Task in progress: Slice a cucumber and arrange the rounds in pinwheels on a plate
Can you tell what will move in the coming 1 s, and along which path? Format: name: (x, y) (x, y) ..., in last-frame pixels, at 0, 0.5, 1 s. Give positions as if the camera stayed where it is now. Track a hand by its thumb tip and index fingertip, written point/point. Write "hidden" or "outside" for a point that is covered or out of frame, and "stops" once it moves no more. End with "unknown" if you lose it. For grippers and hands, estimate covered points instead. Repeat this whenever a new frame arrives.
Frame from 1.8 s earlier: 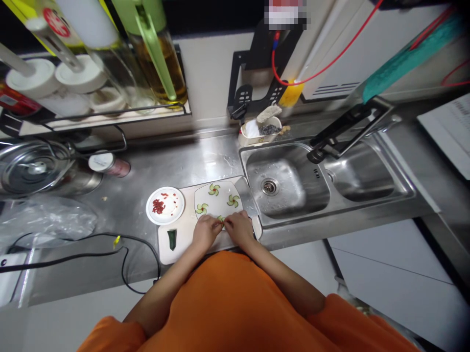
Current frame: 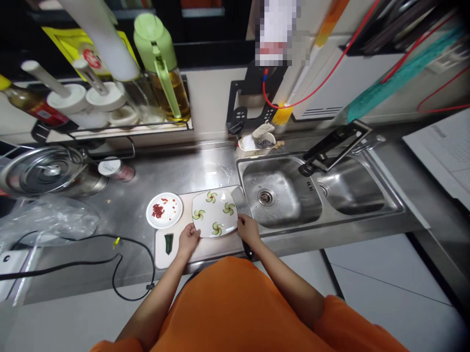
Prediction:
right hand: (241, 220)/(235, 216) (239, 219)/(233, 216) (230, 218)/(230, 213)

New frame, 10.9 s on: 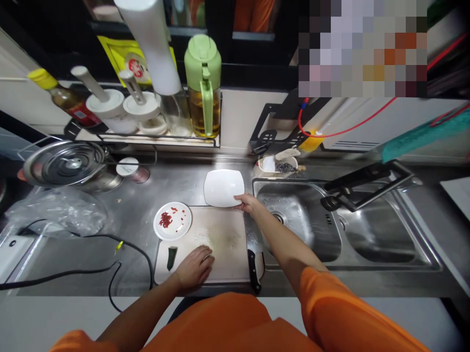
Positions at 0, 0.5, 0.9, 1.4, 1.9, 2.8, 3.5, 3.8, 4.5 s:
black-handled kitchen knife: (253, 248) (253, 248) (253, 248) (253, 248) (249, 239) (232, 244) (228, 237) (229, 250) (229, 252)
dark green cucumber piece: (172, 257) (172, 257) (172, 257) (172, 257) (169, 255) (219, 243) (217, 241) (215, 241) (214, 244)
left hand: (209, 268)/(215, 259) (209, 268)/(214, 260) (209, 268)/(214, 259) (209, 268)/(214, 259) (176, 256)/(169, 250) (219, 248)/(222, 240) (218, 247)/(220, 240) (217, 247)/(219, 242) (217, 247)/(219, 243)
right hand: (233, 198)/(234, 190) (230, 198)/(234, 196) (232, 200)/(238, 200) (237, 220)/(245, 215) (245, 255)/(249, 249) (243, 268)/(238, 256) (240, 255)/(233, 245) (246, 272)/(236, 259) (247, 275)/(237, 262)

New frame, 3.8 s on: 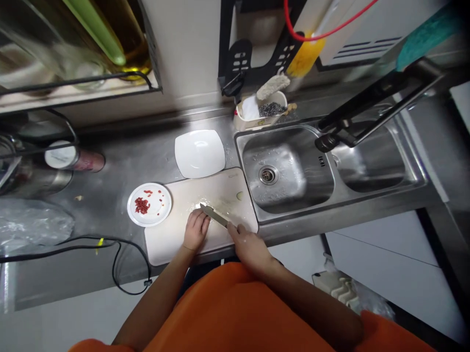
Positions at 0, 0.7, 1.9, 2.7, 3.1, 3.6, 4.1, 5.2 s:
black-handled kitchen knife: (220, 219) (221, 221) (218, 217) (216, 216) (214, 213) (212, 211) (220, 218) (219, 217)
right hand: (240, 236)/(230, 225) (241, 238)/(231, 228) (234, 231)/(226, 224) (231, 229)/(225, 223) (229, 226)/(222, 218) (225, 222)/(219, 215) (240, 232)/(229, 222) (237, 231)/(230, 227)

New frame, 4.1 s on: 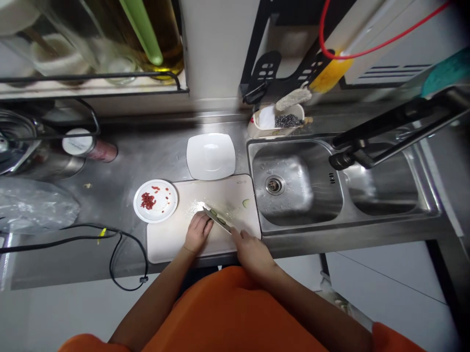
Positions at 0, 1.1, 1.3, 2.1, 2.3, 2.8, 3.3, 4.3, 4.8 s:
black-handled kitchen knife: (222, 223) (222, 221) (220, 220) (215, 214) (216, 212) (224, 225) (225, 225) (220, 219) (217, 217)
right hand: (243, 241)/(233, 229) (240, 239)/(232, 234) (239, 238)/(231, 232) (229, 228)/(223, 221) (231, 227)/(225, 222) (242, 244)/(233, 233) (244, 244)/(235, 235) (238, 236)/(230, 230) (233, 232)/(226, 226)

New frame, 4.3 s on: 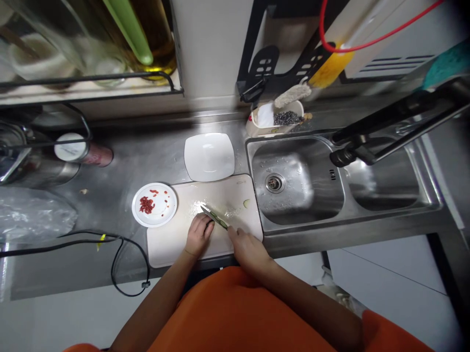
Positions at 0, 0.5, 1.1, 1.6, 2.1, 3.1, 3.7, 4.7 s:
black-handled kitchen knife: (220, 221) (218, 218) (221, 212) (221, 222) (223, 224) (217, 218) (213, 216) (220, 222)
freshly cut cucumber rounds: (220, 219) (218, 218) (222, 216) (221, 222) (222, 221) (219, 219) (217, 213) (228, 207)
right hand: (240, 238)/(231, 232) (234, 233)/(227, 228) (235, 227)/(227, 221) (242, 241)/(232, 231) (242, 243)/(232, 233) (234, 235)/(227, 229) (227, 227)/(222, 223) (240, 241)/(232, 234)

